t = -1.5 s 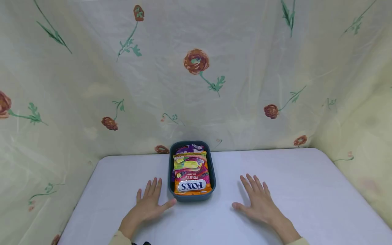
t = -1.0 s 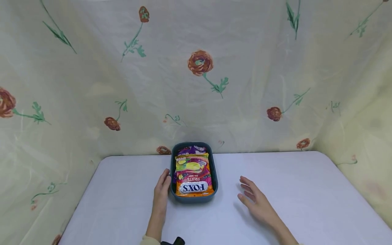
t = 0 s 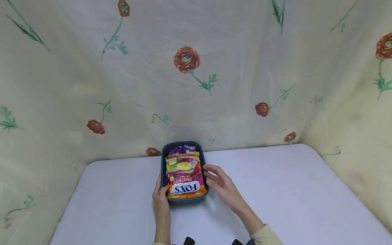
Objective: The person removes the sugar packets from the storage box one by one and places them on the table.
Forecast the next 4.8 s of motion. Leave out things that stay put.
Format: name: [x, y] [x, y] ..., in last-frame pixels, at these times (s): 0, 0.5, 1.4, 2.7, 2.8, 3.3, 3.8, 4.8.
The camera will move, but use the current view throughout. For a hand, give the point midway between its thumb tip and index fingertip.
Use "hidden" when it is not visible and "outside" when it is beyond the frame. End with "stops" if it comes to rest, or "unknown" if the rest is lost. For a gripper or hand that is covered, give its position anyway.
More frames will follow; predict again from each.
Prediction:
orange Fox's fruit candy packet: [184, 176] [184, 176] [183, 176] [182, 176] [182, 176] [182, 175] [186, 173] [202, 164]
right hand: [213, 168] [206, 167] [196, 167] [197, 170] [197, 170] [198, 169] [203, 165] [221, 155]

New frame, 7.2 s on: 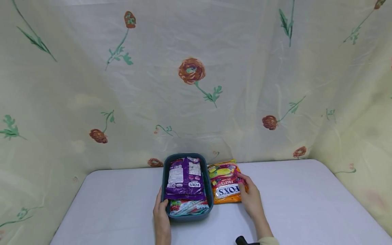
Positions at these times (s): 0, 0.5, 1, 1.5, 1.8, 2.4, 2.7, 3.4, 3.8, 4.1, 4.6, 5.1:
orange Fox's fruit candy packet: [225, 182] [223, 185] [217, 191] stops
right hand: [243, 174] [241, 175] [245, 171] [240, 170] [233, 169] [215, 174] [211, 173] [200, 170] [202, 166] [202, 165] [198, 163] [198, 163]

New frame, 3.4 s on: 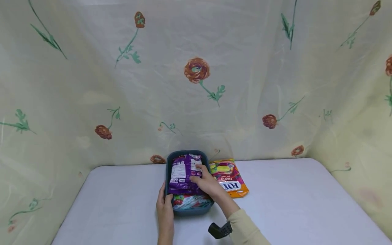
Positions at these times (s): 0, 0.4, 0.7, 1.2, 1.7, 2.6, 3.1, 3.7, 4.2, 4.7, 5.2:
purple Fox's candy packet: [187, 174] [186, 172] [187, 171] [187, 171] [186, 170] [193, 171] [195, 174] [209, 168] [216, 166] [220, 166] [224, 166]
right hand: [202, 167] [204, 163] [203, 162] [200, 160] [199, 160] [208, 162] [209, 165] [225, 161] [231, 160] [235, 159] [240, 158]

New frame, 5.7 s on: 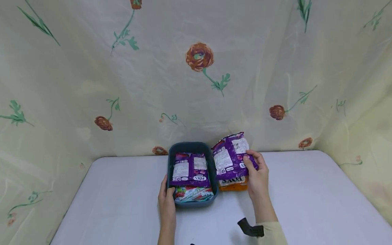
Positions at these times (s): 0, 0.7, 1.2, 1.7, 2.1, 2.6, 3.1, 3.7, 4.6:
purple Fox's candy packet: [233, 157] [236, 157] [239, 157] [244, 158] [252, 158] [266, 163] [270, 171] [264, 173] [259, 172]
right hand: [250, 151] [253, 151] [256, 151] [260, 152] [268, 153] [281, 157] [284, 162] [284, 166] [274, 166]

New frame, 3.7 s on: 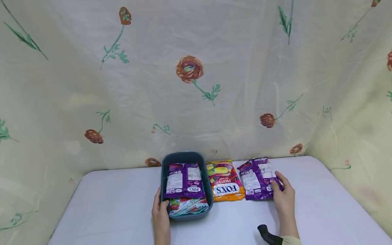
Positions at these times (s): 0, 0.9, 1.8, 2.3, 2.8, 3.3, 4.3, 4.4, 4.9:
right hand: [277, 172] [268, 172] [263, 171] [227, 165] [208, 171] [200, 169] [198, 166] stops

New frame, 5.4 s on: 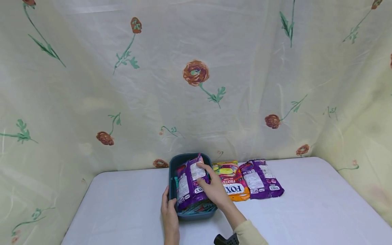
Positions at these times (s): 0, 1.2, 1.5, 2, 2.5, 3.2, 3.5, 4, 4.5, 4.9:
purple Fox's candy packet: [193, 182] [206, 185] [206, 187] [211, 189] [214, 191] [218, 193] [219, 192] [223, 196] [226, 198] [228, 201]
right hand: [205, 168] [222, 171] [223, 172] [227, 175] [230, 177] [234, 179] [235, 180] [239, 183] [242, 186] [244, 187]

